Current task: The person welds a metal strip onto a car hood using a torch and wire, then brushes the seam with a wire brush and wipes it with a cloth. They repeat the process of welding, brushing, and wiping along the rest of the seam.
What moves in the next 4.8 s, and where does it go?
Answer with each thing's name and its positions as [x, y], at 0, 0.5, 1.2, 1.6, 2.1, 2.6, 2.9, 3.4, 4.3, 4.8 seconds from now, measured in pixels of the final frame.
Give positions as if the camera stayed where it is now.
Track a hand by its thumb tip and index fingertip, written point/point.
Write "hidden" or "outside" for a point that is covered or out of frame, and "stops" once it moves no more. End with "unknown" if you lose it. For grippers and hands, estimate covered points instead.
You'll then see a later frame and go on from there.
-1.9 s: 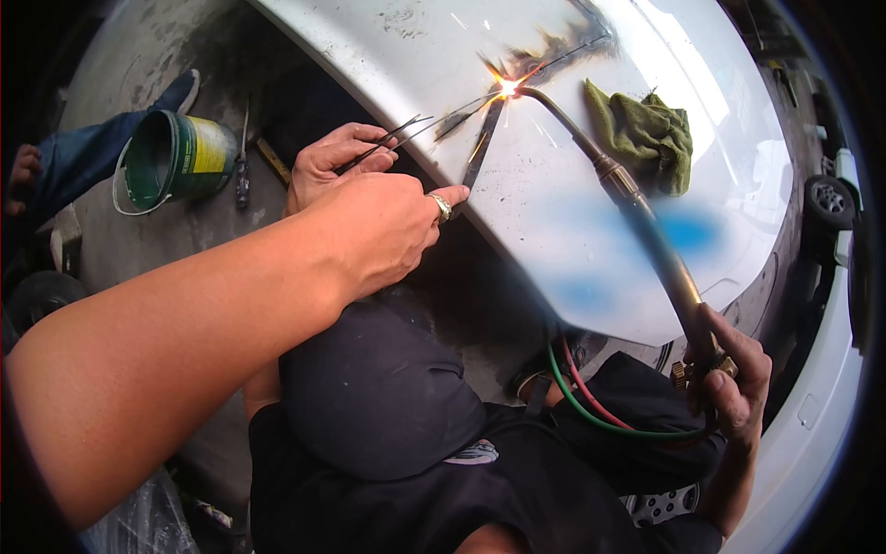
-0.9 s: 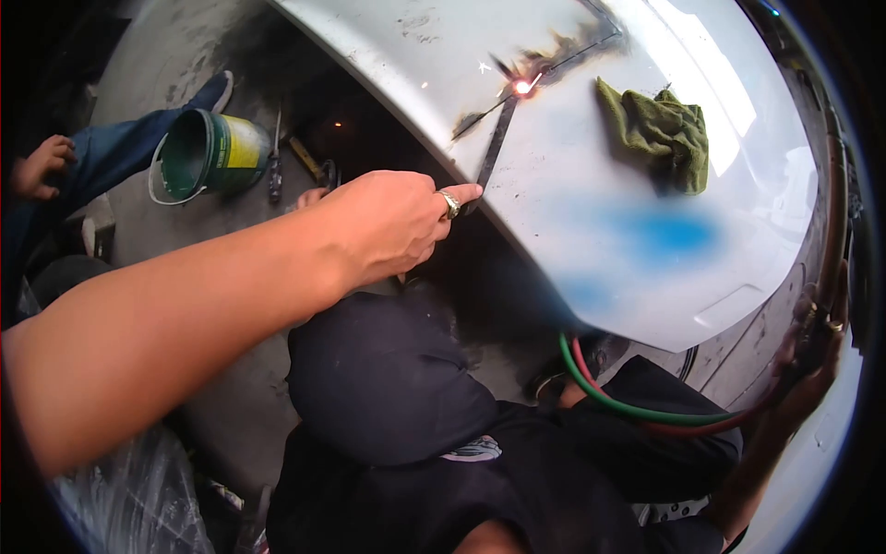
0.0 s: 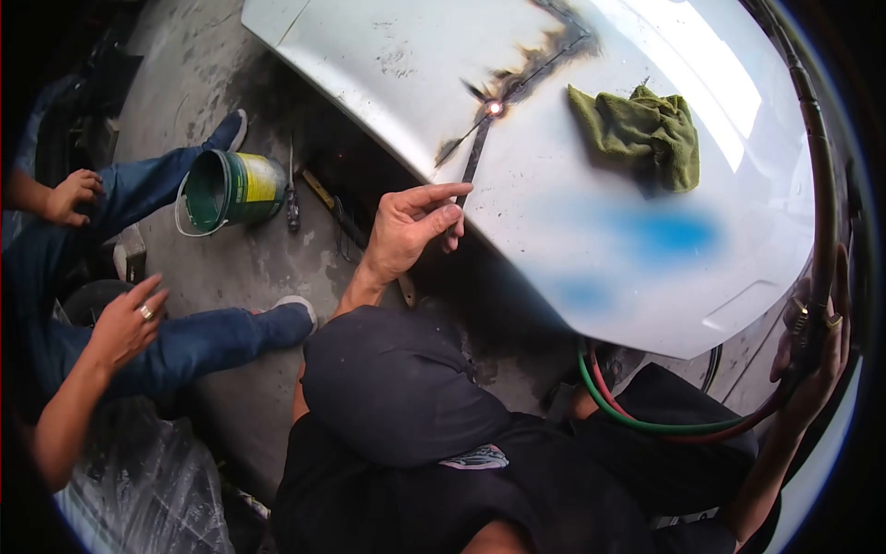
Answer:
brass welding torch with hoses: [822, 187] [823, 173] [796, 145] [805, 160] [835, 196] [838, 187] hidden [843, 204] hidden [837, 203]
thin dark metal strip: [472, 163] [457, 177] hidden hidden hidden hidden hidden hidden hidden hidden
wooden-handled wire brush: [404, 283] [404, 283] [382, 239] [346, 237] [472, 138] [508, 108] [525, 92] [369, 252] [392, 275] [402, 284]
olive green cloth: [640, 133] [640, 133] [640, 133] [640, 133] [640, 133] [640, 133] [640, 133] [640, 133] [622, 48] [458, 152]
left hand: [458, 211]/[469, 188] [417, 222]/[431, 202] [401, 275]/[383, 256] [334, 293]/[322, 253] [422, 192]/[432, 150] [440, 186]/[455, 141] [453, 169]/[468, 124] [361, 291]/[353, 258] [619, 80]/[625, 68] [441, 189]/[480, 169]
right hand: [839, 315]/[823, 269] [840, 312]/[826, 269] [829, 268]/[808, 231] [826, 270]/[798, 254] [838, 289]/[826, 254] [822, 282]/[825, 245] unknown

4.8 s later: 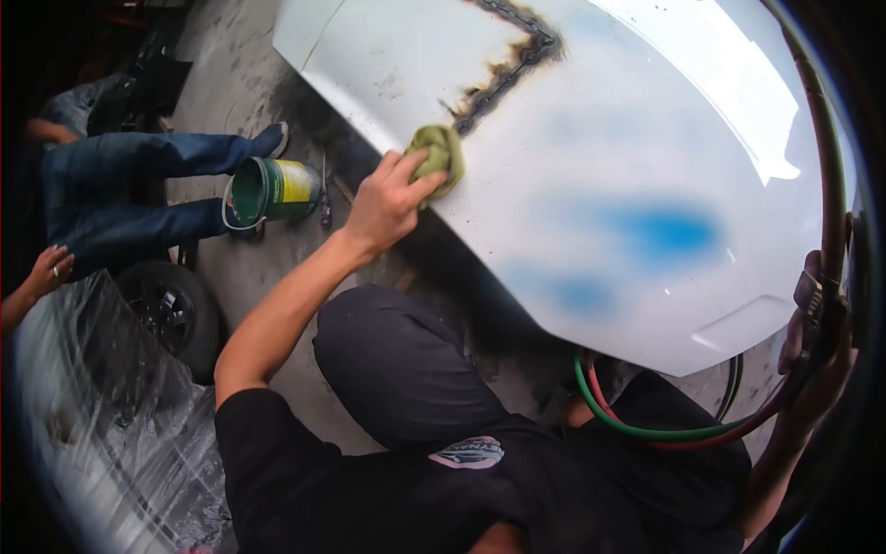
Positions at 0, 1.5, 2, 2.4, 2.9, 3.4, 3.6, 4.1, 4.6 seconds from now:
brass welding torch with hoses: [831, 173] [841, 196] [837, 204] [827, 174] [834, 175] [823, 167] [823, 156] [820, 125] [823, 143]
olive green cloth: [436, 158] [433, 172] [429, 174] [371, 220] [515, 103] [383, 232] [352, 237] [538, 97] [392, 233]
left hand: [415, 189]/[445, 171] [416, 180]/[428, 157] [414, 181]/[431, 167] [352, 226]/[352, 206] [504, 86]/[511, 76] [365, 230]/[375, 216] [339, 242]/[343, 225] [512, 85]/[523, 71] [368, 232]/[381, 217]
right hand: [851, 305]/[817, 267] [839, 313]/[824, 267] [841, 319]/[819, 273] [841, 289]/[826, 246] [838, 294]/[826, 249] [840, 298]/[808, 250] [847, 281]/[811, 237] [851, 301]/[823, 248] [848, 296]/[826, 243]

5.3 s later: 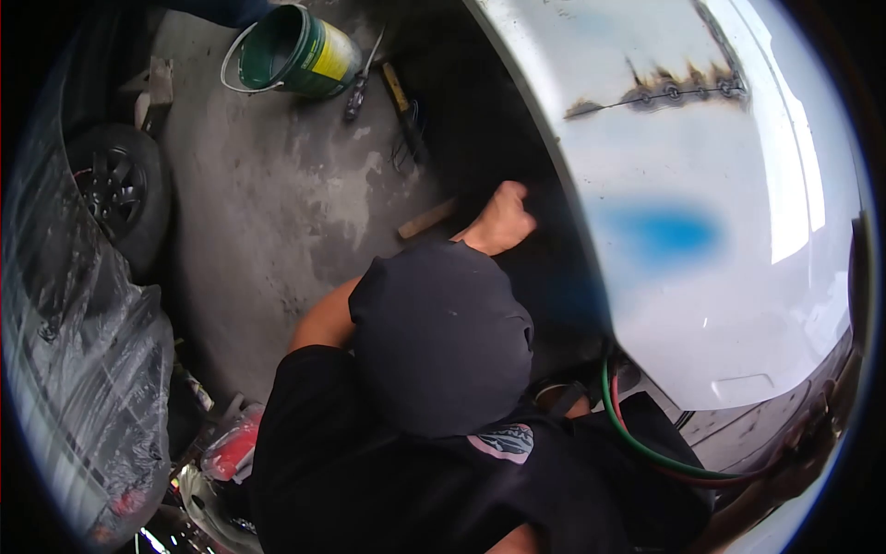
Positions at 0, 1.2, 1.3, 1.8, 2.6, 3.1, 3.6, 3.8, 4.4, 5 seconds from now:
brass welding torch with hoses: hidden [826, 323] [827, 322] [818, 284] [824, 303] hidden hidden hidden hidden hidden
thin dark metal strip: hidden hidden hidden hidden hidden hidden hidden [472, 141] [574, 110] [576, 109]
wooden-handled wire brush: [435, 216] [435, 216] [435, 216] [474, 204] [437, 132] [471, 131] stops
left hand: [519, 215]/[522, 208] [464, 201]/[459, 181] [462, 206]/[461, 188] [444, 230]/[445, 210] [436, 181]/[434, 163] [497, 199]/[494, 199] [488, 200]/[492, 194] [452, 161]/[451, 155] [550, 120]/[558, 109] [552, 118]/[561, 109]

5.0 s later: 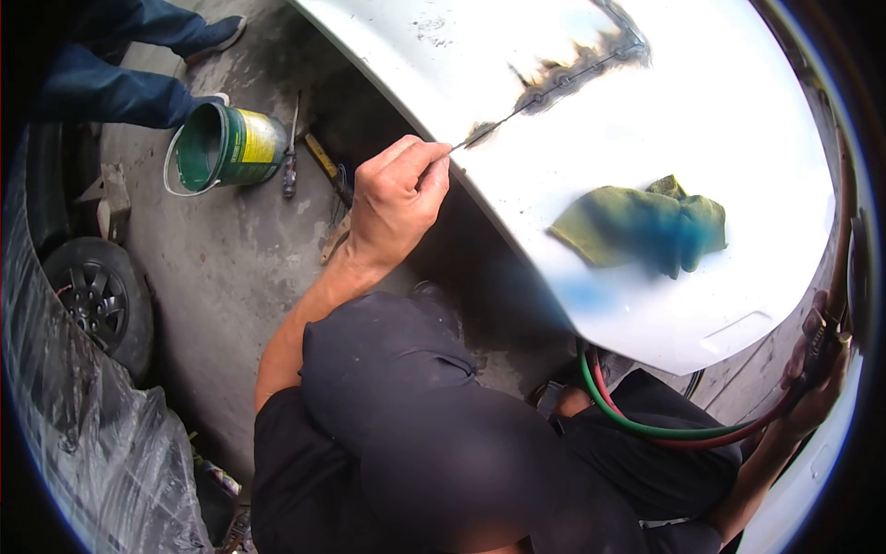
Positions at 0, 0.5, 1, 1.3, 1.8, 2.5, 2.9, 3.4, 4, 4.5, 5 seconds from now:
brass welding torch with hoses: [844, 222] [844, 221] [842, 217] [840, 216] [839, 213] [843, 220] [844, 223] [843, 224] [843, 226] [841, 232] [804, 156]
thin dark metal strip: [461, 144] [461, 139] [466, 144] [474, 153] [482, 156] [477, 156] [447, 153] [455, 168] [465, 174] stops
left hand: [441, 161]/[446, 150] [436, 158]/[440, 148] [444, 161]/[450, 151] [456, 187]/[465, 170] [468, 192]/[472, 185] [456, 193]/[464, 176] [427, 170]/[431, 157] [445, 195]/[450, 173] [463, 202]/[453, 209] [397, 162]/[452, 196] [383, 193]/[431, 197]
right hand: [846, 344]/[821, 301] [845, 343]/[820, 300] [845, 345]/[825, 300] [844, 343]/[825, 293] [843, 333]/[821, 292] [844, 345]/[826, 294] [843, 350]/[833, 300] [839, 353]/[827, 300] [841, 346]/[833, 296] [841, 351]/[829, 305] [842, 325]/[830, 291]

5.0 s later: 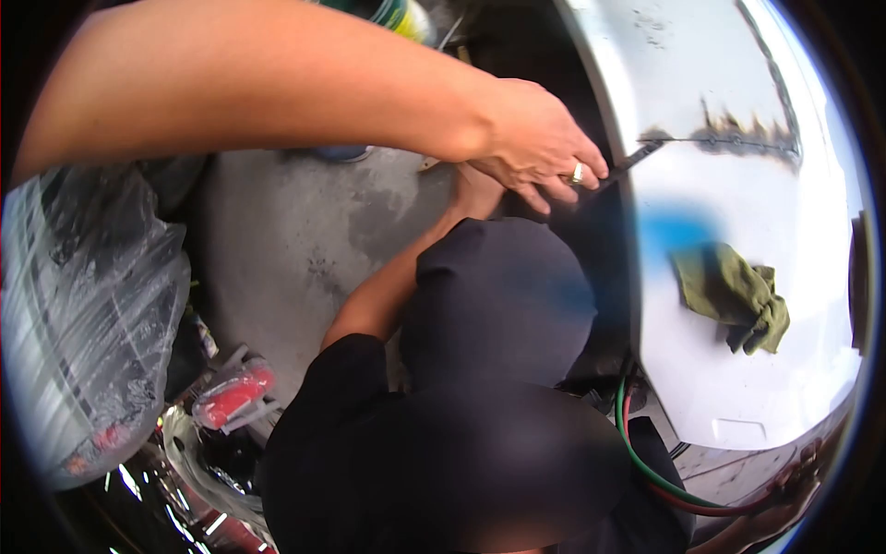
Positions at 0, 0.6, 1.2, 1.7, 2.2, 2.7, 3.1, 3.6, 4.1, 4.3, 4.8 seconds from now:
brass welding torch with hoses: hidden hidden [825, 351] [757, 317] [752, 309] stops
coiled filler wire: hidden [460, 44] [587, 75] [604, 110] [611, 117] [621, 118] [618, 119] [627, 121] stops
left hand: [550, 135]/[590, 164] [571, 117]/[616, 161] [551, 66]/[574, 95] [568, 109]/[583, 132] [575, 114]/[593, 141] [574, 111]/[609, 156] [560, 101]/[609, 155] [571, 111]/[618, 166] [570, 104]/[625, 161] [570, 109]/[619, 164] [569, 111]/[621, 162]

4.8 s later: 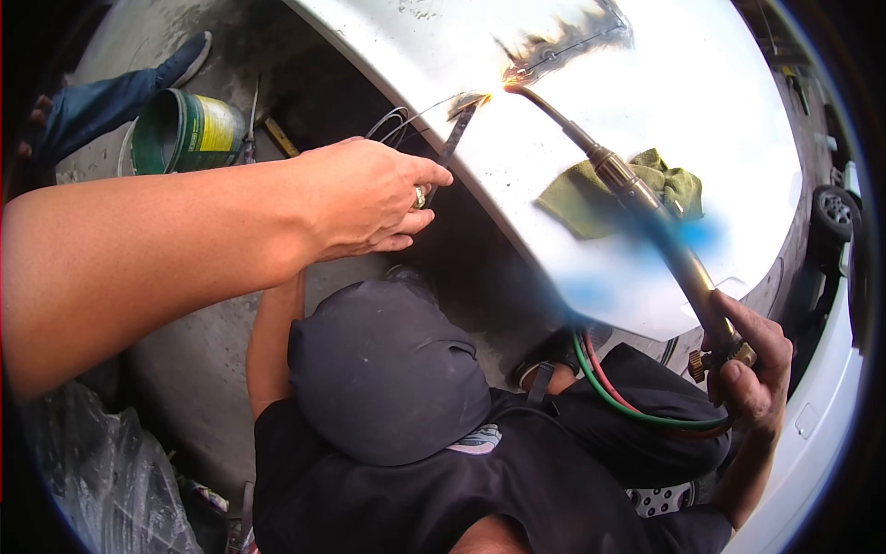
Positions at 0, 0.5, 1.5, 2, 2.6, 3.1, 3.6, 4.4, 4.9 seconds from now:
brass welding torch with hoses: [642, 204] [643, 204] [642, 205] [643, 205] [809, 189] [799, 185] [797, 185] [797, 177] [795, 178]
coiled filler wire: [393, 126] [388, 127] [387, 129] [365, 125] [369, 164] [375, 209] stops
left hand: [359, 140]/[431, 157] [357, 133]/[387, 146] [365, 137]/[396, 158] [358, 140]/[391, 155] [421, 190]/[431, 178] [462, 171]/[449, 188] [465, 167]/[449, 192] [462, 166]/[452, 186] [409, 233]/[404, 234]
right hand: [732, 372]/[717, 297] [732, 373]/[717, 297] [732, 371]/[715, 299] [736, 374]/[724, 297] [812, 323]/[808, 269] [802, 339]/[802, 272] [801, 332]/[802, 267] [802, 328]/[795, 266] [809, 298]/[796, 257]

